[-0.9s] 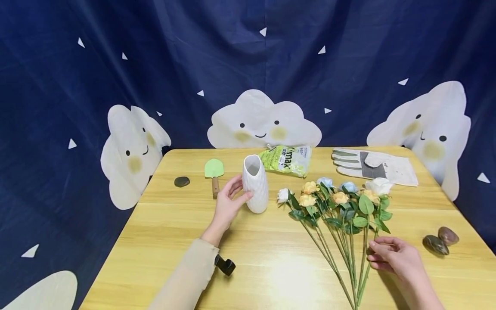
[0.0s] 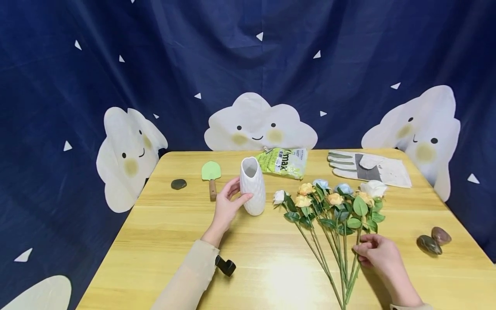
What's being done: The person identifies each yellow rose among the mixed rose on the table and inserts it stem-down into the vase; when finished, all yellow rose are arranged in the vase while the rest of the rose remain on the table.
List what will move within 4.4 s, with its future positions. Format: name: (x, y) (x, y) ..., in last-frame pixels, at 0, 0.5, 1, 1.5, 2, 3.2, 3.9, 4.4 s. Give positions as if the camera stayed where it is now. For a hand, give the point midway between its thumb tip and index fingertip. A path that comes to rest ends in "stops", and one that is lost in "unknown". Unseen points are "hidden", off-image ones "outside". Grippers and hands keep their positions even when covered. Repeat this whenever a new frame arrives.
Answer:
yellow rose: (366, 198) (370, 188) (356, 157) (335, 117) (322, 78) (242, 94) (232, 157) (232, 157)
right hand: (358, 245) (366, 235) (354, 207) (326, 172) (297, 142) (249, 147) (267, 162) (309, 179)

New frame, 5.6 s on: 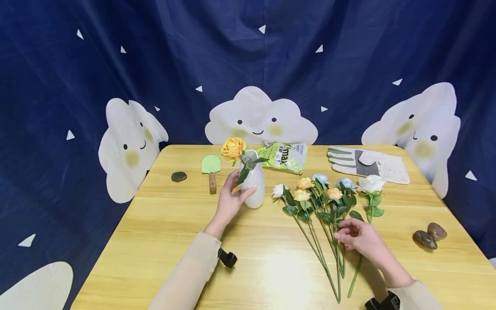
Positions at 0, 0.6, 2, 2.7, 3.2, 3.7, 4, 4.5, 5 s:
yellow rose: (334, 194) (334, 189) (329, 133) (302, 70) (293, 23) (256, 71) (246, 89) (246, 124) (250, 121)
right hand: (336, 232) (339, 226) (324, 178) (294, 124) (273, 89) (255, 120) (252, 134) (256, 149) (276, 154)

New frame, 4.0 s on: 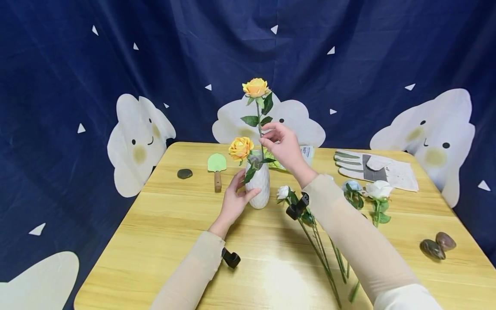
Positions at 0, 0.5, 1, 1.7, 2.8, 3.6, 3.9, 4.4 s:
yellow rose: (256, 89) (254, 123) (258, 121) stops
yellow rose: (307, 198) (307, 198) (307, 198) (307, 198) (307, 198) (307, 196) (311, 187) (315, 167)
right hand: (259, 135) (263, 149) (282, 155) (310, 179) (319, 227) (318, 229) (321, 223) (318, 204)

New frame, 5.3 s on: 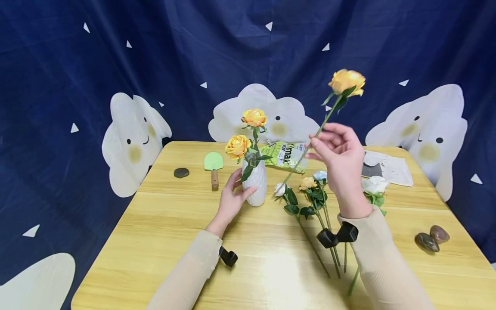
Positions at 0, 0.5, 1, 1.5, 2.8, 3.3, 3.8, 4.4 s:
yellow rose: (347, 84) (354, 56) (309, 81) (284, 106) (267, 137) stops
right hand: (318, 135) (308, 106) (283, 121) (268, 141) (307, 180) (326, 198) (323, 218) (322, 221)

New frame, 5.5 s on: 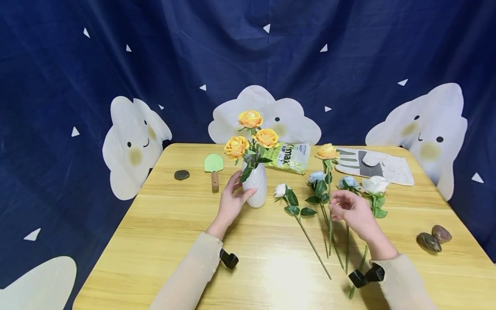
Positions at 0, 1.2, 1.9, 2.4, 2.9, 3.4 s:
yellow rose: (327, 153) (316, 70) (306, 88) (287, 119) (285, 144) (294, 145)
right hand: (329, 202) (288, 137) (272, 138) (264, 156) (260, 165) (263, 167)

